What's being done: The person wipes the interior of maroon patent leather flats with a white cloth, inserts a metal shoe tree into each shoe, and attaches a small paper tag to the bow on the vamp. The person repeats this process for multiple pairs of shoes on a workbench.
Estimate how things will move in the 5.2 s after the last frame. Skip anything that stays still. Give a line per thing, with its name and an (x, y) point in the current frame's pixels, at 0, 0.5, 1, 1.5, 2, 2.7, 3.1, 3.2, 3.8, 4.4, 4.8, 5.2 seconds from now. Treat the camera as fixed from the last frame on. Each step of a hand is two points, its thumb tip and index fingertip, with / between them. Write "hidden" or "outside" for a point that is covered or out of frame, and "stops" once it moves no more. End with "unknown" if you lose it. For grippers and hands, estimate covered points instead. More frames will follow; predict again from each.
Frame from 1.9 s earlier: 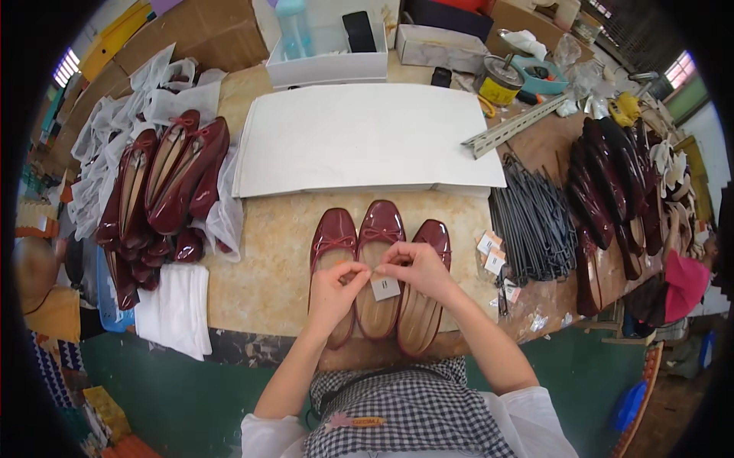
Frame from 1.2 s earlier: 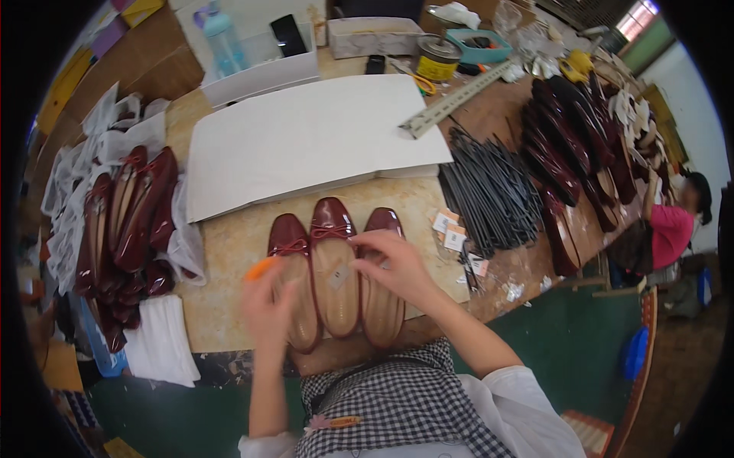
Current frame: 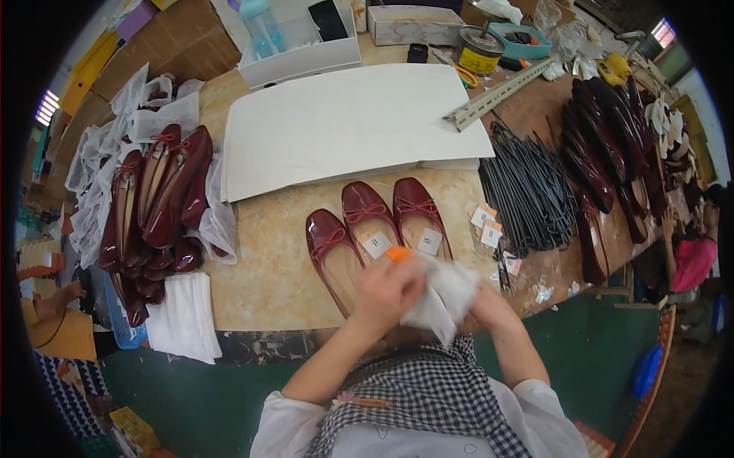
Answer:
maroon patent flat with bow: (372, 235) (372, 235) (372, 235) (372, 235) (372, 235) (371, 215) (365, 234) (374, 239) (371, 229) stops
white tissue paper: (439, 295) (434, 251) (414, 222) (420, 219) stops
white tissue paper: (356, 126) (356, 126) (356, 126) (349, 128) (379, 275) (396, 232) (352, 248) (365, 240) (365, 224) stops
white tissue paper: hidden hidden hidden hidden (357, 125) (357, 125) (357, 125) (357, 125) (349, 121) (373, 270) (369, 270) (337, 254)
left hand: (421, 278)/(421, 264) (455, 296)/(438, 266) (457, 309)/(433, 279) (394, 167)/(390, 157) (386, 238)/(370, 205) (401, 282)/(380, 275) (424, 307)/(403, 277) (425, 308)/(403, 278) (350, 129)/(337, 107) (346, 272)/(331, 245) (387, 316)/(377, 311) (397, 328)/(385, 323)
right hand: (441, 282)/(435, 253) (444, 246)/(445, 227) (419, 217)/(427, 185) (469, 244)/(477, 210) (400, 293)/(387, 243) (401, 241)/(402, 218) (372, 246)/(364, 224) (377, 240)/(371, 207) (428, 250)/(424, 223) (400, 269)/(400, 229) (363, 271)/(354, 260) (341, 255)/(334, 225)

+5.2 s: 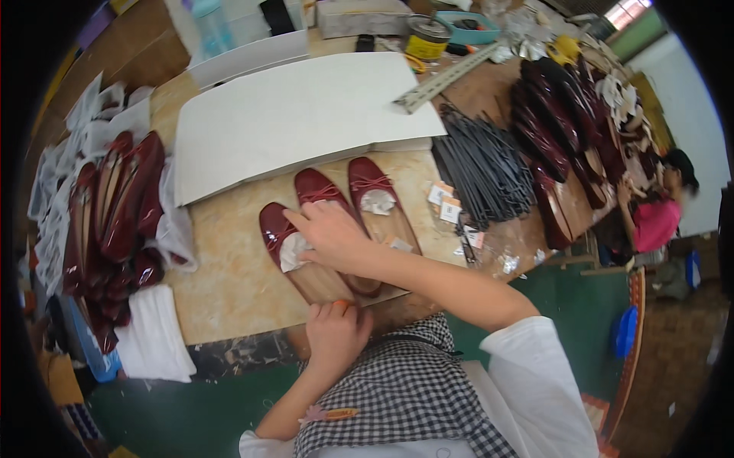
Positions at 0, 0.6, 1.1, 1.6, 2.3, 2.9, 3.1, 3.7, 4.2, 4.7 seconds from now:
maroon patent flat with bow: (303, 261) (294, 267) (275, 232) (288, 240) (243, 275) stops
maroon patent flat with bow: (327, 206) (327, 206) (327, 206) (327, 206) (335, 228) (294, 225) (295, 225) (306, 230) (283, 261) (283, 261)
maroon patent flat with bow: (382, 215) (382, 215) (382, 215) (382, 215) (382, 215) (382, 215) (382, 215) (382, 215) (382, 222) (331, 223)
small paper tag: (347, 254) (347, 254) (347, 254) (347, 254) (347, 254) (305, 257) (307, 261) (330, 266) (280, 281) (280, 281)
white tissue paper: (377, 202) (377, 202) (377, 202) (377, 202) (377, 202) (377, 202) (377, 202) (377, 202) (374, 200) (324, 196)
white tissue paper: (321, 212) (321, 212) (321, 212) (321, 212) (325, 208) (283, 201) (285, 203) (299, 201) hidden hidden
white tissue paper: (295, 251) (272, 250) (270, 198) (286, 203) hidden hidden hidden hidden hidden hidden
dark shoe support rod: hidden hidden (309, 234) (297, 237) (239, 282) stops
dark shoe support rod: hidden hidden hidden hidden hidden (324, 253) (322, 244) (320, 233) (280, 269) (280, 269)
left hand: (367, 316)/(355, 314) (272, 287)/(260, 268) (274, 260)/(281, 238) (274, 282)/(295, 256) (316, 253)/(297, 223) (271, 251)/(297, 232) (269, 263)/(290, 235) (291, 274)/(327, 245) (375, 239)/(350, 209) (314, 246)/(337, 237)
right hand: (299, 249)/(289, 219) (467, 191)/(476, 194) (350, 269)/(339, 247) (316, 271)/(313, 249) (471, 184)/(482, 187) (374, 285)/(361, 258) (366, 281)/(353, 263) (347, 264)/(341, 243) (466, 187)/(473, 190) (412, 261)/(409, 242)

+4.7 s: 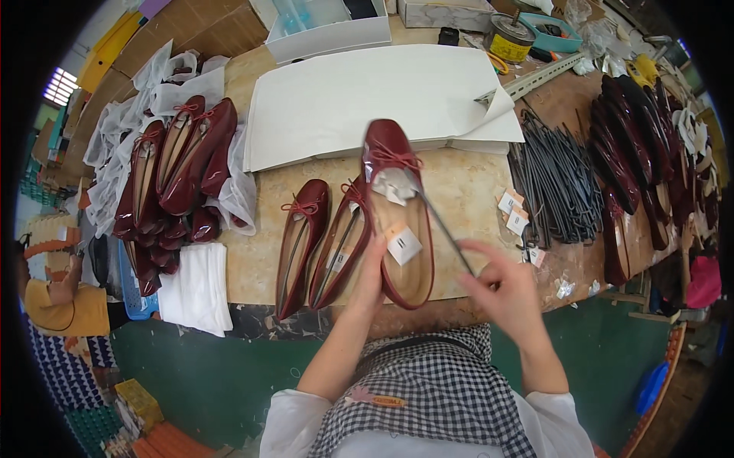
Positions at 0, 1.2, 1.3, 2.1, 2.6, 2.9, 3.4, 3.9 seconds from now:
maroon patent flat with bow: (300, 247) (289, 261) (237, 255) hidden hidden hidden hidden hidden
maroon patent flat with bow: (342, 243) (349, 239) (310, 218) hidden hidden hidden hidden hidden
maroon patent flat with bow: (397, 213) (352, 283) (303, 286) hidden hidden hidden hidden hidden
dark shoe support rod: (295, 252) (282, 283) hidden hidden hidden hidden hidden hidden
dark shoe support rod: (446, 232) (364, 272) (330, 268) hidden hidden hidden hidden hidden
maroon patent flat with bow: (615, 244) hidden hidden (627, 239) (552, 205) (465, 198) (394, 230) (336, 258)
maroon patent flat with bow: hidden hidden hidden (626, 178) (626, 178) (601, 167) (607, 205) (406, 233)
maroon patent flat with bow: hidden hidden hidden (632, 165) (632, 165) (606, 153) (631, 199) (441, 171)
left hand: (376, 233)/(401, 227) (354, 270)/(342, 241) (309, 261)/(294, 235) unknown
right hand: (470, 267)/(471, 247) (462, 251)/(451, 234) (485, 245)/(476, 228) (617, 267)/(625, 258) (597, 238)/(602, 218) (609, 188)/(619, 165) (595, 235)/(613, 218) (446, 224)/(445, 187)

